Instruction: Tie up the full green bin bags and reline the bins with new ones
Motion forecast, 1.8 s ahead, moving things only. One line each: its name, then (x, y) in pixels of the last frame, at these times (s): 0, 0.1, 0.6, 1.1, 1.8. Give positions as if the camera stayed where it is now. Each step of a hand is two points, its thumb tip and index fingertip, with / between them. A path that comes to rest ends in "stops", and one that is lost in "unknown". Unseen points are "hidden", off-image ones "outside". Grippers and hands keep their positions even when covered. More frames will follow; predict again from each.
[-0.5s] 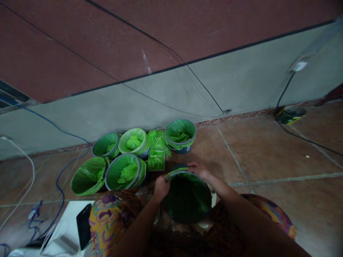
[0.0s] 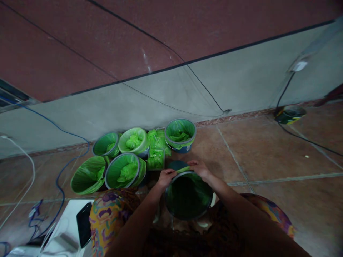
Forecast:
grey bin rim ring: (189, 196) (189, 194) (190, 193) (189, 195) (193, 189)
right hand: (190, 169)/(187, 165) (189, 168)/(187, 165) (190, 167)/(188, 166) (181, 175)/(179, 168) (189, 168)/(185, 162)

